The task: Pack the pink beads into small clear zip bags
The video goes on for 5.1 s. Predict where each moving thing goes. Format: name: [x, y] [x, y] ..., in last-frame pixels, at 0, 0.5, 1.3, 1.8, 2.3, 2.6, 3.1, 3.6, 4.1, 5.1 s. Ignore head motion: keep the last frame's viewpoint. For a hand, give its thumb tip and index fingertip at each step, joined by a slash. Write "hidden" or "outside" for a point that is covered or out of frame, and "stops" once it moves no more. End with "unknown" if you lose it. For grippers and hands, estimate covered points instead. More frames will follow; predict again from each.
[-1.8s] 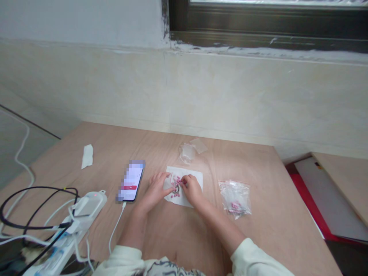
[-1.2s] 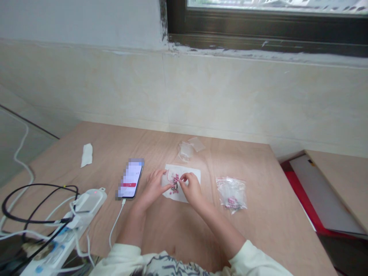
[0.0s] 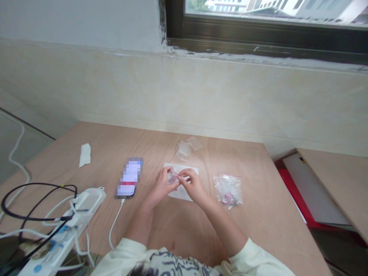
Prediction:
small clear zip bag with pink beads: [174, 177] [179, 180] [182, 185] [184, 185] [231, 188] [228, 189] stops
small clear zip bag: [194, 143] [194, 143] [194, 143] [194, 143] [194, 143] [194, 143] [195, 147] [187, 184] [182, 195] [171, 186]
left hand: [178, 182]/[173, 171] [174, 173]/[173, 172] [179, 178]/[180, 180] [178, 177]/[178, 180] [177, 176]/[175, 175] [170, 175]/[169, 174] [163, 176]/[163, 175] [179, 185]/[180, 186] [185, 192]/[183, 196] [176, 194]/[176, 176]
right hand: [179, 177]/[177, 177] [185, 174]/[187, 175] [185, 178]/[186, 180] [187, 181]/[188, 182] [235, 187]/[239, 187] [223, 171]/[227, 166] [201, 147]/[199, 146] [196, 182]/[194, 182] [186, 187]/[186, 193] [182, 177]/[182, 181]

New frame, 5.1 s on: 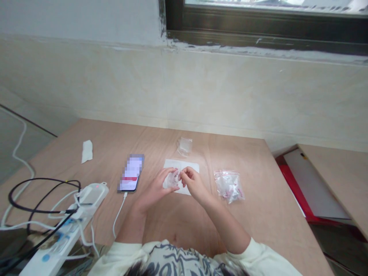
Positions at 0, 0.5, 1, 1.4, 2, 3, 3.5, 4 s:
small clear zip bag: [172, 180] [164, 179] stops
left hand: [177, 188]/[177, 171] [166, 186]/[165, 174] [167, 186]/[166, 175] [172, 185]/[170, 174] stops
right hand: [182, 172]/[182, 176] [176, 182]/[176, 182] [177, 182]/[177, 183] [175, 176]/[174, 177] [180, 183]/[179, 184] [176, 177]/[174, 177] [174, 187]/[172, 185] [173, 178]/[171, 176]

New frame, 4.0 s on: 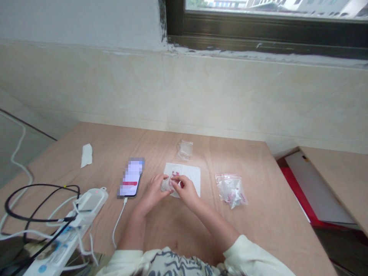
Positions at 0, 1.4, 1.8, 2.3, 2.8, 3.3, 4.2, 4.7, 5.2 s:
small clear zip bag: [167, 185] [168, 184] [168, 184] [173, 183] [173, 179] [175, 176] [164, 176] [164, 176] [167, 177]
left hand: [171, 189]/[169, 179] [172, 190]/[170, 178] [172, 190]/[170, 178] [177, 187]/[175, 177] [167, 180]/[169, 176] [165, 178]/[170, 178] [157, 178]/[157, 178] [156, 178]/[157, 178] [161, 179]/[161, 178]
right hand: [174, 182]/[172, 180] [184, 182]/[182, 183] [188, 183]/[185, 183] [175, 182]/[174, 181] [183, 178]/[179, 177] [185, 174]/[181, 174] [179, 173]/[177, 173] [183, 176]/[179, 176] [185, 170]/[184, 170]

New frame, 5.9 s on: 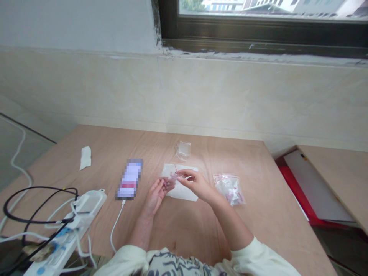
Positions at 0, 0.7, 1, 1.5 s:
small clear zip bag: [171, 180] [182, 189] [183, 190] [182, 193]
left hand: [166, 181]/[168, 180] [176, 186]/[177, 184] [177, 188]/[178, 189] [181, 188]/[182, 192]
right hand: [179, 177]/[176, 173] [189, 183]/[190, 183] [191, 184]/[191, 186] [184, 187]/[185, 189]

